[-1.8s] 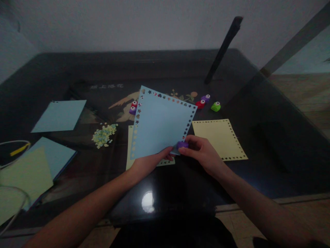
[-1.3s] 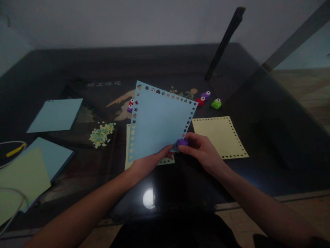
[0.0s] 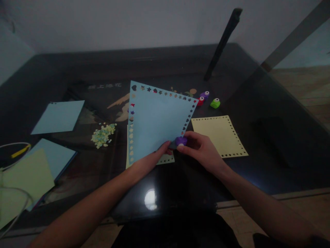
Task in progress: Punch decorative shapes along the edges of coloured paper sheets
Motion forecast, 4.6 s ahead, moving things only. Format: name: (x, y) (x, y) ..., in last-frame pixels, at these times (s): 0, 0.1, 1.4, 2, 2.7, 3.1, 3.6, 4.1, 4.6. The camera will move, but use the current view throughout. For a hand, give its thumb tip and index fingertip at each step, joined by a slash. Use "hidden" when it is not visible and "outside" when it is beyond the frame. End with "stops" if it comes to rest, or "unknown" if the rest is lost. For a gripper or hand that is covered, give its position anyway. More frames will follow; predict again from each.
blue paper sheet with punched border: (158, 121) (158, 120) (152, 118) (153, 117) (156, 115) (159, 113) (163, 116) stops
purple craft punch: (181, 142) (181, 141) (191, 133) (188, 134) (191, 129) (202, 121) (233, 99) (206, 103) (202, 100)
left hand: (169, 142)/(169, 154) (169, 142)/(169, 154) (163, 138)/(165, 151) (164, 138)/(166, 152) (162, 137)/(164, 142) (160, 135)/(158, 143) (163, 137)/(159, 140) stops
right hand: (177, 148)/(177, 139) (176, 148)/(177, 139) (194, 124)/(184, 132) (189, 129)/(186, 136) (189, 132)/(185, 125) (197, 127)/(197, 117) (231, 100)/(227, 98) (205, 106)/(204, 102) (199, 104)/(199, 100)

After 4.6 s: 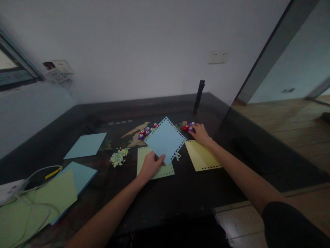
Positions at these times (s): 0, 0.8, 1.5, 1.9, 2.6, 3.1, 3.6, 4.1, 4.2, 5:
blue paper sheet with punched border: (166, 140) (167, 141) (174, 143) (181, 143) (207, 151) (206, 153) stops
left hand: (165, 155)/(163, 158) (165, 155)/(163, 157) (163, 150)/(163, 151) (168, 150)/(160, 140) (193, 153)/(195, 154) (193, 158)/(194, 153) stops
right hand: (189, 131)/(189, 128) (186, 132)/(185, 128) (186, 141)/(187, 141) (194, 143)/(195, 142) (218, 148)/(218, 139) (216, 150)/(215, 144) (217, 150)/(216, 144) (216, 151)/(215, 145) stops

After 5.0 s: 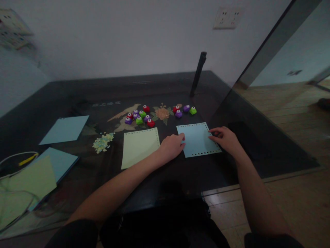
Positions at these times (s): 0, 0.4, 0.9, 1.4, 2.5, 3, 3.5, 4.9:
light green paper sheet with punched border: (141, 147) (141, 147) (141, 147) (144, 147) (140, 145) (143, 132) (147, 125) (159, 125)
left hand: (184, 144)/(184, 141) (166, 137)/(166, 137) (132, 138)/(135, 136) (136, 142)/(136, 130) (129, 134)/(128, 127) (131, 134)/(135, 130) (134, 135)/(138, 136) (142, 141)/(143, 149)
right hand: (210, 137)/(209, 132) (212, 131)/(211, 130) (168, 133)/(165, 131) (154, 137)/(155, 129) (152, 131)/(155, 130) (158, 120)/(163, 117) (167, 119)/(168, 126) (162, 138)/(165, 141)

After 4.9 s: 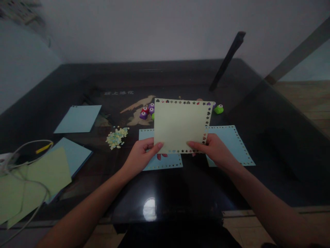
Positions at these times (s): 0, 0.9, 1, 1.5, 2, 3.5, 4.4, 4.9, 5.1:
light green paper sheet with punched border: (182, 127) (192, 117) (196, 115) (206, 116) (201, 120) (212, 114) (206, 117) (205, 120) (205, 120)
red craft punch: (145, 110) (145, 110) (145, 110) (145, 110) (145, 110) (181, 141) (181, 141) (178, 139) (178, 139)
left hand: (163, 145)/(163, 153) (159, 138)/(162, 142) (158, 138)/(161, 142) (144, 118)/(147, 115) (146, 113)/(147, 109) (184, 142)/(184, 136) (187, 144)/(183, 137) (183, 141)/(180, 137) (182, 141)/(179, 136)
right hand: (187, 144)/(188, 147) (197, 134)/(195, 135) (199, 132)/(199, 134) (209, 134)/(208, 137) (207, 136)/(206, 139) (210, 133)/(207, 131) (205, 138)/(203, 137) (202, 141)/(201, 142) (201, 141)/(201, 141)

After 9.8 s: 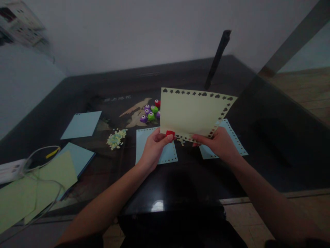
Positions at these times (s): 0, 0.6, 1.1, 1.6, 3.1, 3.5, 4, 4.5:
light green paper sheet with punched border: (193, 115) (210, 127) (212, 126) (216, 134) (218, 133) stops
red craft punch: (170, 134) (181, 143) (183, 144) (183, 146) (185, 149) stops
left hand: (174, 135)/(172, 129) (185, 145)/(184, 137) (187, 146)/(185, 140) (187, 148)/(185, 141) (190, 151)/(187, 146) stops
right hand: (192, 136)/(191, 136) (204, 148)/(204, 146) (205, 152)/(208, 158) (196, 166)/(202, 151) (195, 150)/(198, 145) (195, 150)/(198, 147) (195, 151)/(198, 147) (196, 151)/(196, 149)

